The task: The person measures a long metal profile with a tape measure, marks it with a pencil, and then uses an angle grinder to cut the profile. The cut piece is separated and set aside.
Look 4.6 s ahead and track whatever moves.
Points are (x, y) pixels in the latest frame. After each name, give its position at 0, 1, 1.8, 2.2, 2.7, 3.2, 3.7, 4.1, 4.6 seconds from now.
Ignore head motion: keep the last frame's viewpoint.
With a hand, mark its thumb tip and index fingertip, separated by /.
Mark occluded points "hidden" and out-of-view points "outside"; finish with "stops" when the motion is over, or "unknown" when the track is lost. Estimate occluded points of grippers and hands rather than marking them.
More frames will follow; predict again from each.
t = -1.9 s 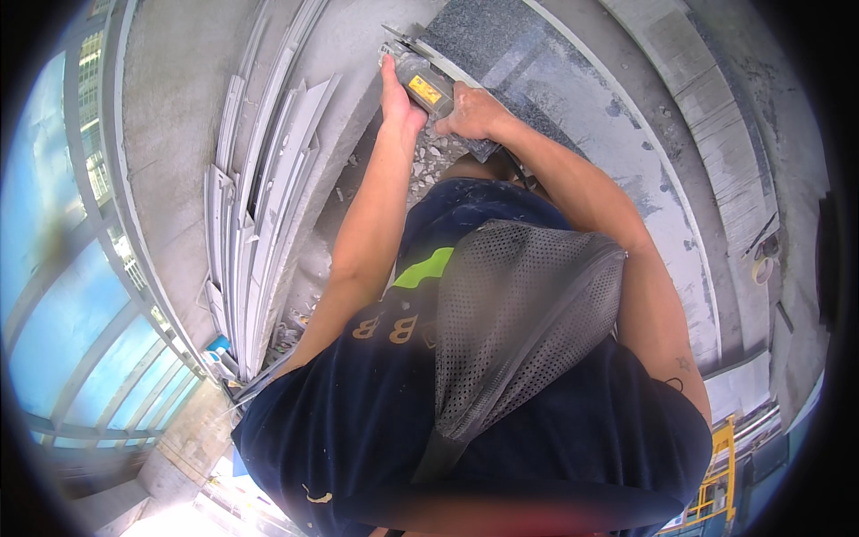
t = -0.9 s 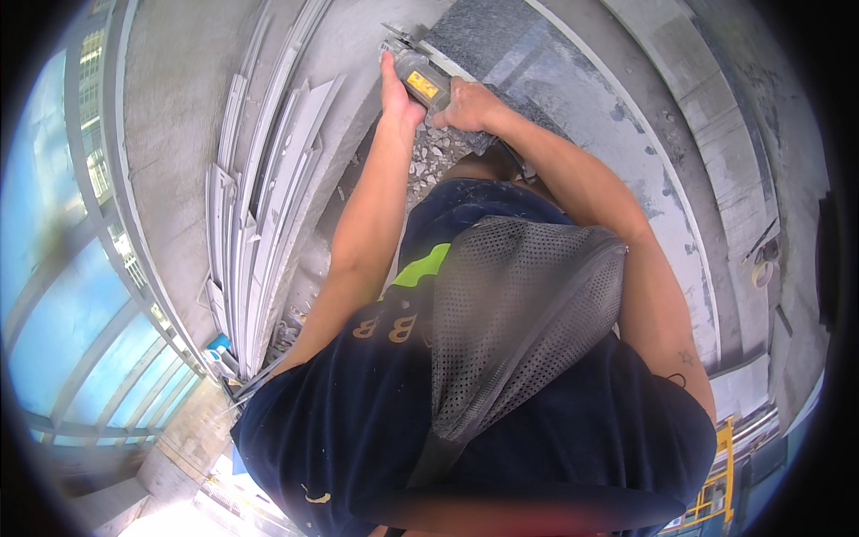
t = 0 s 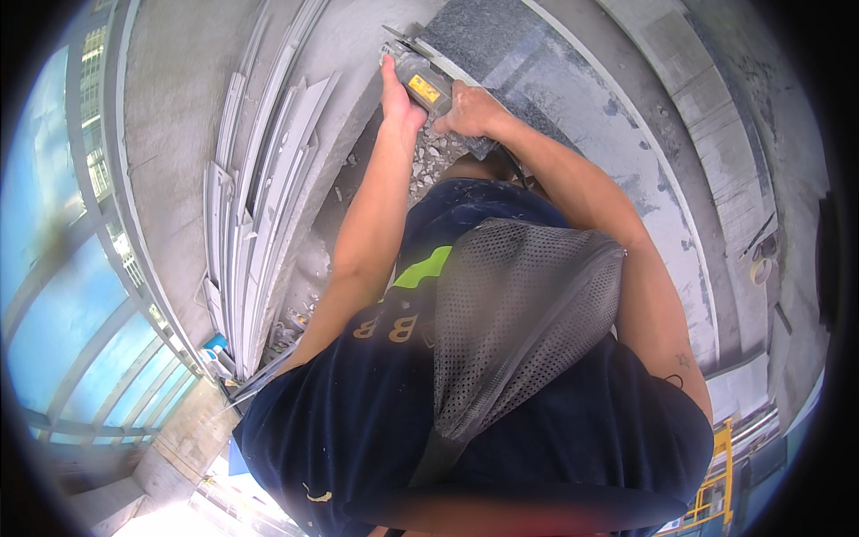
left hand: (380, 59)/(420, 57) (380, 52)/(418, 53) (385, 57)/(422, 57) (382, 54)/(419, 55) (383, 53)/(419, 55) (389, 58)/(424, 61) (383, 63)/(422, 63) (435, 176)/(429, 175) (440, 182)/(436, 185)

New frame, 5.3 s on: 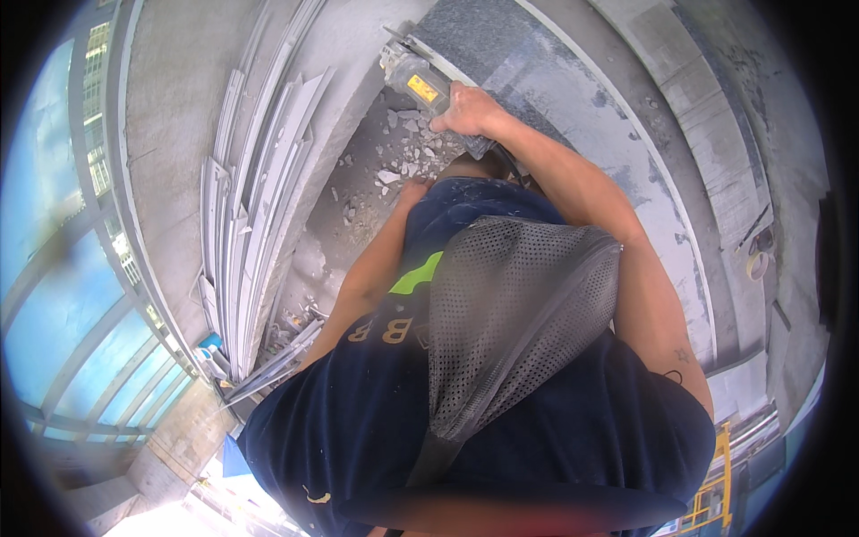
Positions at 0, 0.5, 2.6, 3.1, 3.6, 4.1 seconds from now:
left hand: (434, 180)/(428, 182) (386, 57)/(397, 59) (390, 56)/(401, 56) (391, 52)/(402, 54) (398, 59)/(407, 60) (395, 59)/(408, 60)

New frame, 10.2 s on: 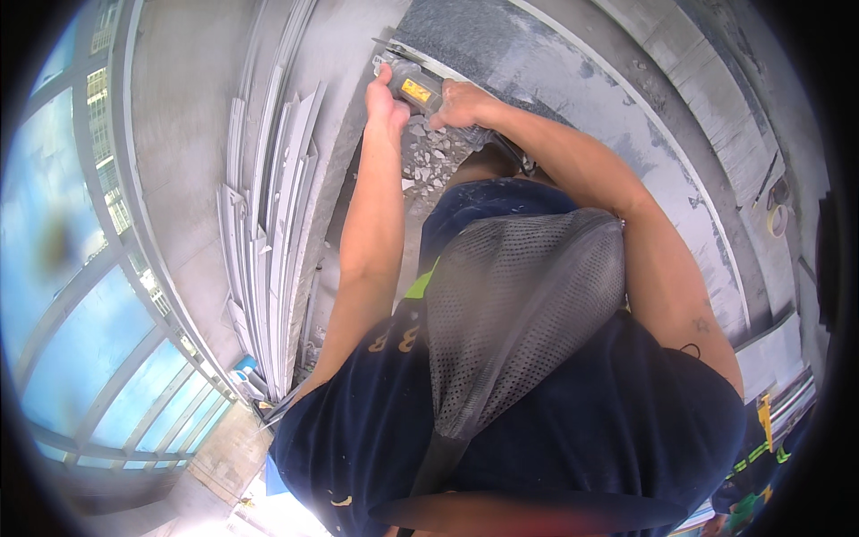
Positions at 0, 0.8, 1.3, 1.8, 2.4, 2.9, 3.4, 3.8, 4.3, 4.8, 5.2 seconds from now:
right hand: (433, 128)/(448, 96) (436, 131)/(452, 99) (442, 137)/(459, 101) (443, 137)/(459, 101) (433, 125)/(446, 98) (443, 134)/(457, 101) (446, 140)/(463, 103) (448, 140)/(464, 104) (438, 130)/(453, 100) (442, 133)/(458, 100) (448, 139)/(464, 102)

